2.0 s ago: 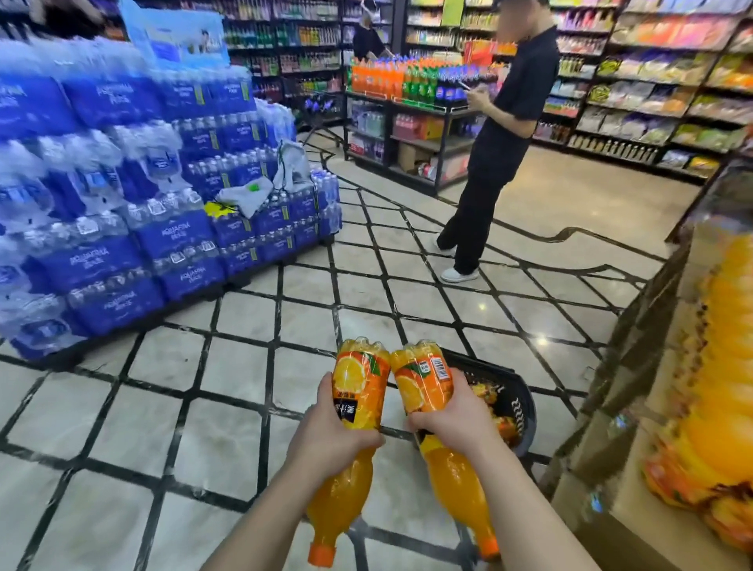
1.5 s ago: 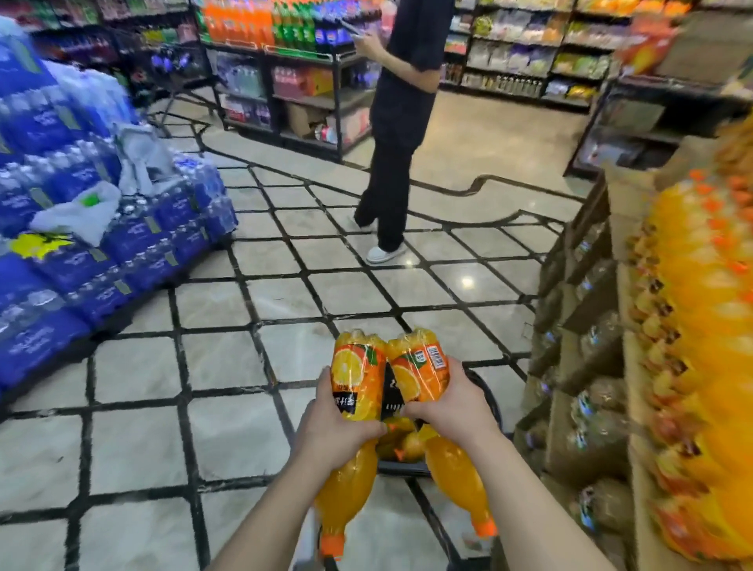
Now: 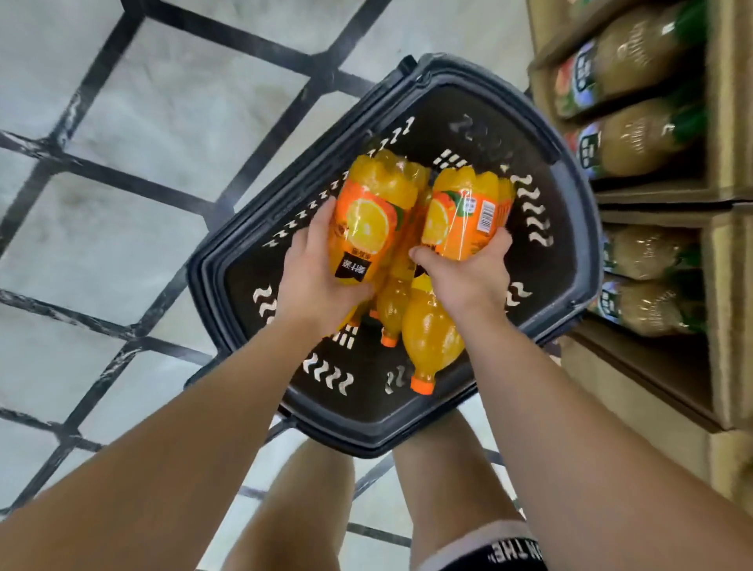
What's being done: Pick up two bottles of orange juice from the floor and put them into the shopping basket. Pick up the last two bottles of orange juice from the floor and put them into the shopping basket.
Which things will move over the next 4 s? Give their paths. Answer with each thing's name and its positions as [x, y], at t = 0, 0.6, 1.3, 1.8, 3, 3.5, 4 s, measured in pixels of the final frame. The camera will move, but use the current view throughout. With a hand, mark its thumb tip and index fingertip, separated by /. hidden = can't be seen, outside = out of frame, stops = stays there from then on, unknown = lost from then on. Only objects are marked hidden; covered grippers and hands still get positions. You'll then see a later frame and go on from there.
orange juice bottle: [362, 241] [350, 232] [321, 251] [321, 251] hidden hidden hidden
orange juice bottle: [449, 273] [415, 260] [409, 265] [409, 265] hidden hidden hidden
left hand: [374, 286]/[328, 202] [347, 277]/[318, 196] [335, 384]/[345, 200] unknown
right hand: [417, 246]/[489, 230] [401, 254]/[468, 230] [416, 343]/[519, 239] unknown

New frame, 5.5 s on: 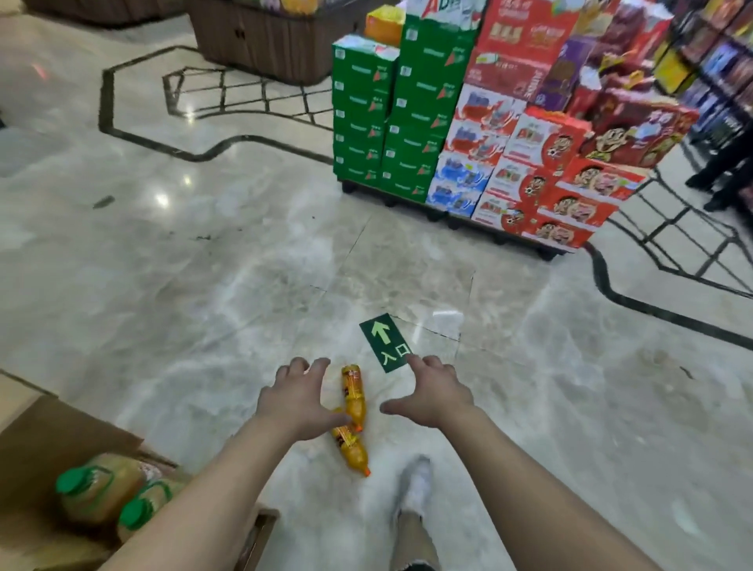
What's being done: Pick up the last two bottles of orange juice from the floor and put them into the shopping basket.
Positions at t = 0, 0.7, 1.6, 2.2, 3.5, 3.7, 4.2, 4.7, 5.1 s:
orange juice bottle: [351, 449] [351, 449] [349, 441] [349, 444] [309, 327] [289, 283] [232, 208] [190, 400] outside
orange juice bottle: [353, 396] [353, 396] [354, 392] [360, 395] [349, 307] [340, 265] [302, 186] [225, 286] outside
left hand: [353, 415]/[326, 356] [353, 351]/[324, 339] [348, 418]/[323, 408] [354, 429]/[322, 422] [324, 309]/[281, 297] [308, 267]/[255, 249] [247, 186]/[132, 158] [197, 322]/outside unknown
right hand: [380, 406]/[405, 354] [354, 344]/[366, 326] [341, 393]/[363, 377] [349, 398]/[366, 376] [331, 313]/[345, 280] [317, 268]/[335, 231] [256, 196]/[255, 142] [192, 332]/[107, 262] outside

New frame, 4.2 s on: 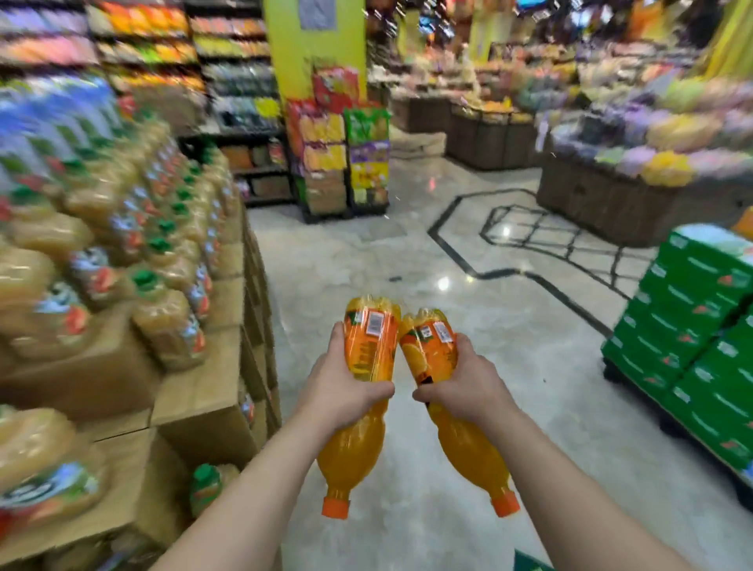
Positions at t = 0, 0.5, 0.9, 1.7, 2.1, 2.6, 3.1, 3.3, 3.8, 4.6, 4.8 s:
orange juice bottle: [359, 403] outside outside hidden hidden hidden hidden hidden outside outside outside
orange juice bottle: [455, 410] [293, 469] outside hidden hidden hidden hidden outside outside outside outside
left hand: [394, 385]/[337, 317] [188, 534]/[44, 479] outside unknown
right hand: [408, 390]/[451, 334] [227, 505]/[251, 393] outside unknown

